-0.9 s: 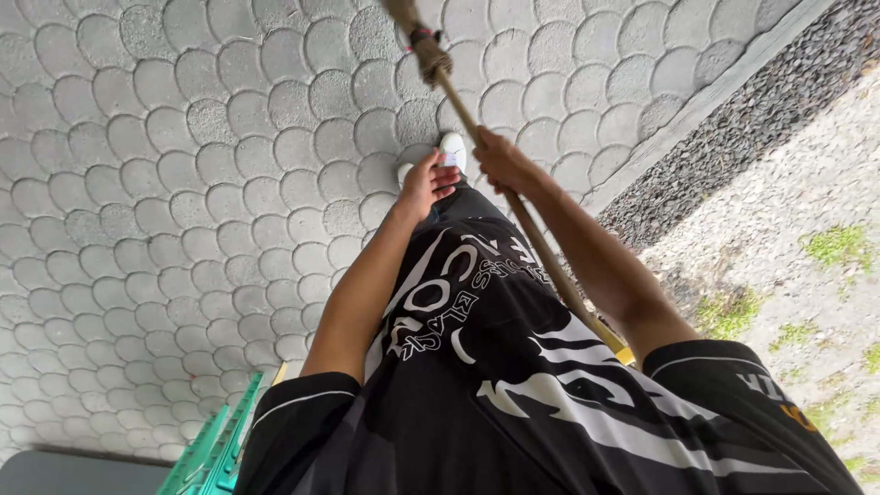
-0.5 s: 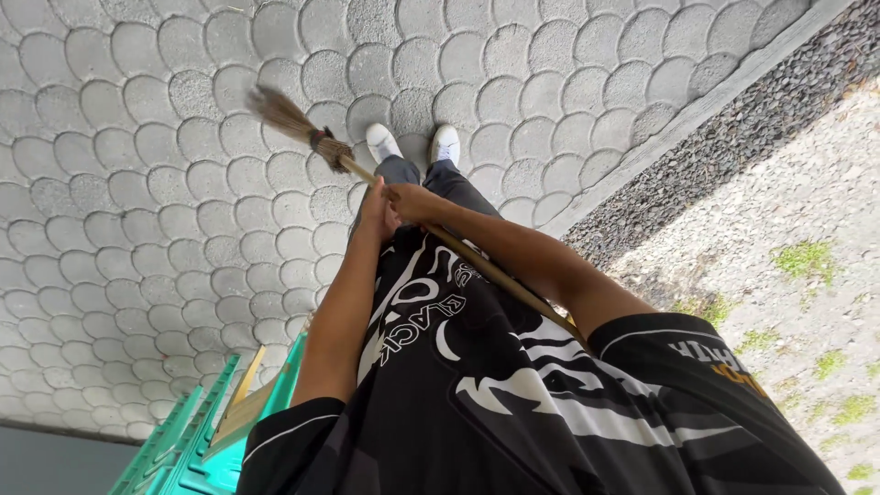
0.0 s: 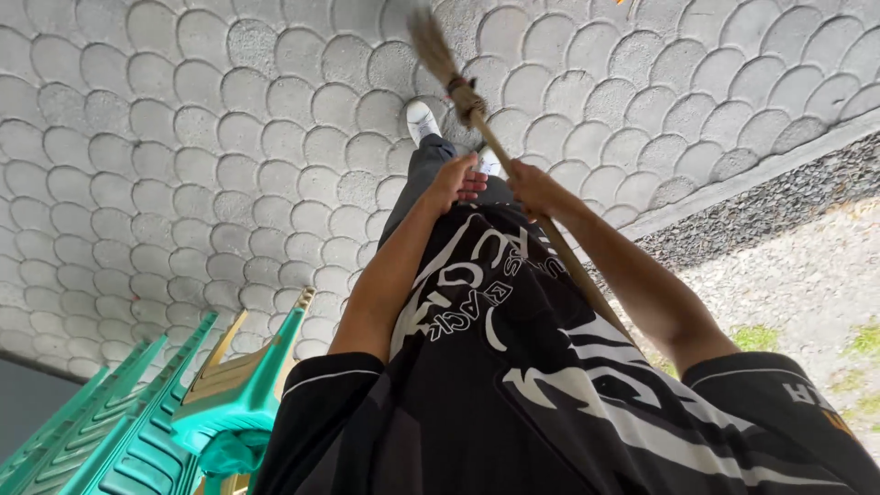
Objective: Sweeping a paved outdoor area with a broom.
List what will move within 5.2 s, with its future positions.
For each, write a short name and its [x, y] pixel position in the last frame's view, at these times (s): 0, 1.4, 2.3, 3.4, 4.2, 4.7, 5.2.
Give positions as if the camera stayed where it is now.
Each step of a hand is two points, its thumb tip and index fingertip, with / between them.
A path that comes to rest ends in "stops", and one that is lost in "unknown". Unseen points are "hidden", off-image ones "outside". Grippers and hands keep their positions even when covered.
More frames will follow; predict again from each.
stick broom with wooden handle: [500, 155] [402, 12] outside outside outside outside outside
left hand: [476, 158]/[474, 162] outside/[409, 7] outside outside outside outside outside
right hand: [506, 183]/[505, 175] [426, 23]/[415, 23] outside outside outside outside outside

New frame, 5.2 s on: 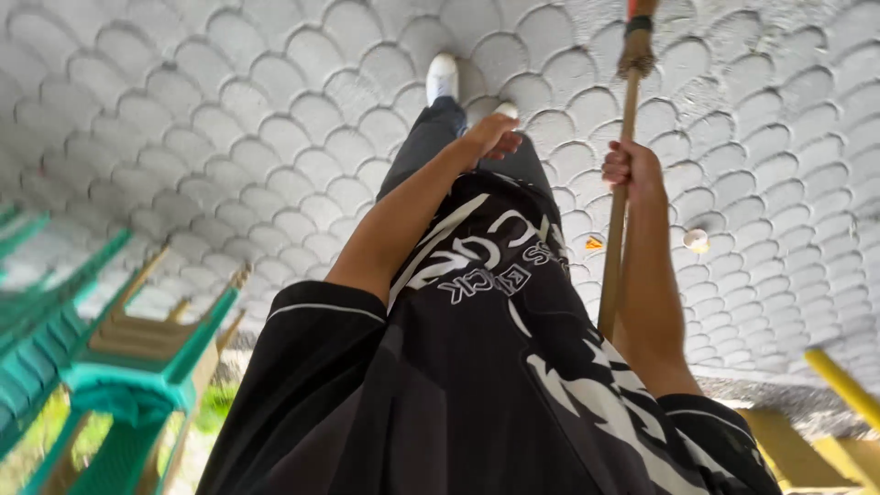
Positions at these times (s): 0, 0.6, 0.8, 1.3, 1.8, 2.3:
stick broom with wooden handle: [627, 138] [518, 76] [456, 42] [632, 92] [447, 26] [587, 59]
left hand: [520, 123]/[517, 125] [531, 60]/[510, 65] [501, 42]/[485, 51] [635, 78]/[612, 91] [460, 27]/[456, 48] [554, 37]/[549, 53]
right hand: [624, 141]/[616, 146] [514, 115]/[515, 112] [470, 82]/[461, 68] [627, 110]/[630, 99] [462, 43]/[470, 40] [580, 64]/[566, 71]

